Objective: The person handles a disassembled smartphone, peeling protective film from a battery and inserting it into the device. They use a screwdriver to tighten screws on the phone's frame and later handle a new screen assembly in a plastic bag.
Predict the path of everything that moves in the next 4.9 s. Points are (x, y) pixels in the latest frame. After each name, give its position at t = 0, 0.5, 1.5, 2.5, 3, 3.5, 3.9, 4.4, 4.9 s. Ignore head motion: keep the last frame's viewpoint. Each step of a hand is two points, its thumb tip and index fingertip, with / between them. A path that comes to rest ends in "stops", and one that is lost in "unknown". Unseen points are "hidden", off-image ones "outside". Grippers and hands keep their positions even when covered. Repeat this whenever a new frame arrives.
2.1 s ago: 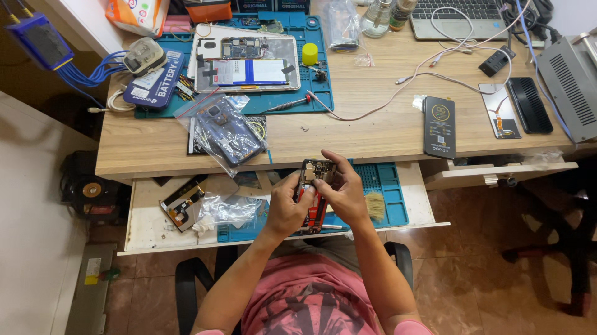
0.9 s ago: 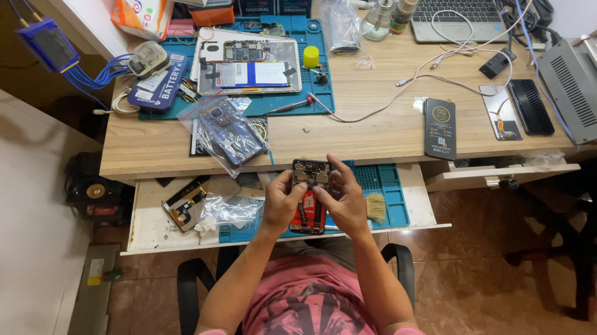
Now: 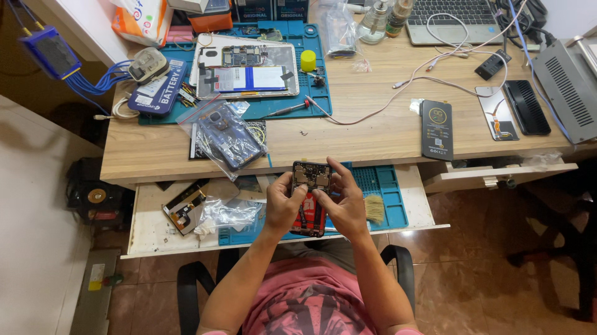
disassembled smartphone with red battery: (310, 199) (308, 200) (317, 191) (314, 173) (309, 167) (268, 151) (261, 144) (290, 136) (302, 149)
silver screwdriver with red cap: (287, 110) (287, 110) (287, 110) (287, 110) (287, 110) (283, 102) (279, 96) (300, 142) (331, 208)
left hand: (307, 186)/(310, 188) (306, 185)/(310, 187) (292, 168)/(310, 171) (307, 155)/(313, 149) (301, 147)/(303, 137) (252, 133)/(278, 129) (241, 126)/(277, 113) (271, 118)/(301, 102) (291, 125)/(304, 97)
right hand: (313, 192)/(329, 156) (312, 191)/(328, 157) (326, 177)/(338, 146) (323, 179)/(321, 170) (317, 194)/(314, 173) (283, 113)/(278, 110) (291, 99)/(288, 97) (294, 180)/(304, 158) (308, 190)/(318, 176)

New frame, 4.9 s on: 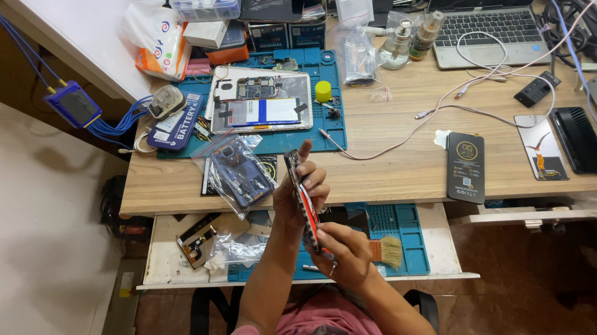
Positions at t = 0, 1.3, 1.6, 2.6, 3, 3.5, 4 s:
disassembled smartphone with red battery: (304, 201) (314, 189) stops
silver screwdriver with red cap: (333, 268) (362, 169) (359, 175) stops
left hand: (293, 176)/(309, 143) (309, 164)/(305, 161) (308, 161)/(305, 157) (308, 164)/(305, 159) stops
right hand: (310, 244)/(318, 234) (338, 172)/(341, 166) (330, 174)/(336, 170) stops

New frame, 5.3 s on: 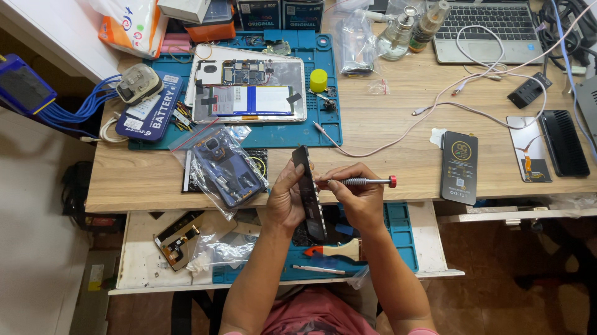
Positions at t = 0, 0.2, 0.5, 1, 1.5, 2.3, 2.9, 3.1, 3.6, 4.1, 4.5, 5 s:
disassembled smartphone with red battery: (309, 195) (309, 194) (309, 195) (309, 195) (309, 195) (309, 195) (309, 196) (309, 195) (310, 196) (310, 196) (303, 188) (301, 183)
silver screwdriver with red cap: (358, 181) (359, 181) (359, 182) (357, 183) (357, 183) (357, 182) (358, 183) (358, 182) (359, 182) (358, 182) (406, 173) (386, 177)
left hand: (303, 166)/(302, 160) (303, 167)/(302, 161) (303, 166)/(302, 160) (303, 166)/(302, 160) (303, 166)/(303, 161) (303, 166)/(302, 163) (303, 167)/(302, 163) (302, 168)/(302, 164) (302, 167)/(302, 163) (303, 168)/(302, 162) (295, 161)/(293, 154) (292, 159)/(288, 152)
right hand: (327, 181)/(333, 177) (328, 180)/(333, 177) (327, 181)/(333, 178) (327, 181)/(333, 178) (326, 181)/(333, 179) (323, 181)/(330, 178) (324, 180)/(330, 178) (323, 180)/(331, 179) (325, 181)/(331, 179) (325, 182)/(332, 179) (377, 168)/(380, 167) (374, 192)/(380, 187)

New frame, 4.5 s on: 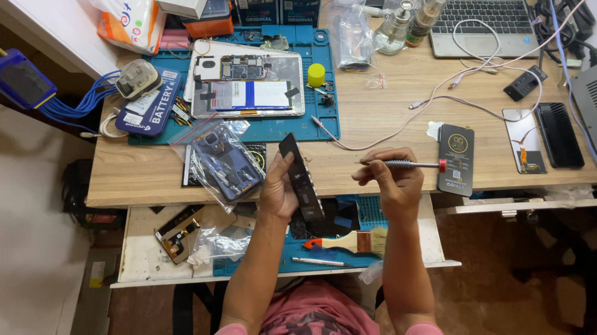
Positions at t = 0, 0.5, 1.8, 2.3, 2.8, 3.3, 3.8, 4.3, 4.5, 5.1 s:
disassembled smartphone with red battery: (302, 181) (300, 176) (277, 221) (300, 178) (312, 160) (315, 154) (299, 157) (292, 159) (291, 160) (278, 156)
silver screwdriver with red cap: (403, 164) (382, 166) (347, 211) (311, 234) stops
left hand: (294, 154)/(292, 147) (290, 152)/(287, 145) (267, 191)/(277, 179) (288, 146)/(288, 146) (314, 136)/(305, 135) (330, 157)/(304, 127) (273, 149)/(319, 137) (266, 149)/(318, 141) (267, 149)/(314, 139) (251, 148)/(278, 129)
right hand: (375, 160)/(377, 159) (372, 183)/(377, 179) (357, 223)/(355, 215) (329, 212)/(329, 205) (322, 171)/(320, 158) (322, 168)/(322, 158) (294, 202)/(302, 171) (305, 195)/(307, 168) (303, 195)/(305, 170) (371, 154)/(372, 135)

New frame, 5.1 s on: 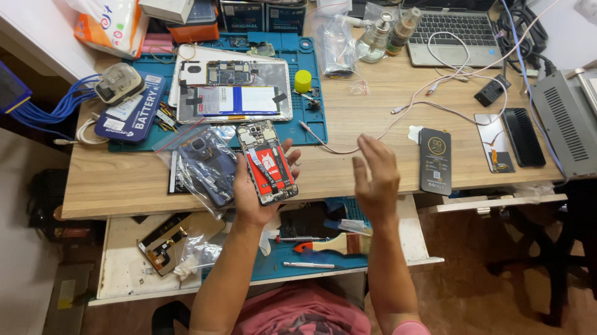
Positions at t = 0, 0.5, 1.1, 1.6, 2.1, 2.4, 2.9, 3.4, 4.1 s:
disassembled smartphone with red battery: (267, 162) (244, 158) (245, 161) (244, 162) (224, 160) (221, 160) (234, 161) (249, 163) (283, 169)
left hand: (239, 154)/(265, 135) (213, 153)/(246, 129) (211, 156)/(248, 132) (212, 156)/(248, 134) (192, 158)/(226, 131) (187, 158)/(220, 129) (200, 158)/(235, 131) (216, 157)/(254, 136) (259, 162)/(293, 148)
right hand: (358, 158)/(359, 140) (300, 204)/(319, 165) (271, 228)/(270, 189) (291, 216)/(296, 184) (275, 217)/(283, 178) (258, 214)/(261, 173) (304, 210)/(316, 180) (315, 206)/(325, 182) (307, 178)/(304, 163)

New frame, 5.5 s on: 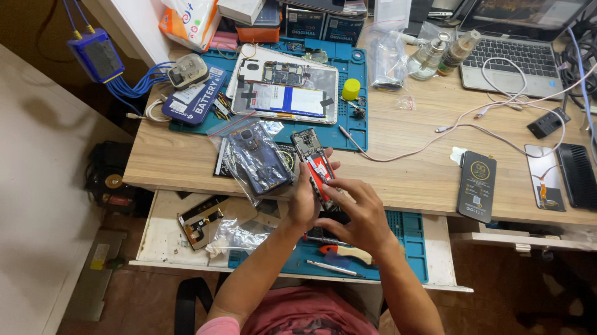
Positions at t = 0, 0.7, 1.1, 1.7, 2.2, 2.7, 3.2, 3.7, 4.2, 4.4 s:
disassembled smartphone with red battery: (315, 169) (358, 165) (374, 173) (365, 178) (360, 185) (357, 186) (353, 187) (351, 189) stops
left hand: (301, 166)/(327, 151) (307, 167)/(324, 145) (325, 170)/(349, 156) (316, 165)/(344, 164) (303, 179)/(328, 175) (297, 197)/(308, 182) (291, 205)/(303, 192) (286, 210)/(301, 197) (226, 186)/(215, 177) (239, 169)/(219, 168)
right hand: (314, 218)/(321, 187) (381, 190)/(387, 167) (396, 199)/(404, 175) (394, 193)/(384, 187) (384, 200)/(376, 193) (381, 203)/(370, 196) (377, 204)/(369, 199) (373, 207)/(365, 202) (326, 205)/(325, 195) (274, 168)/(273, 151)

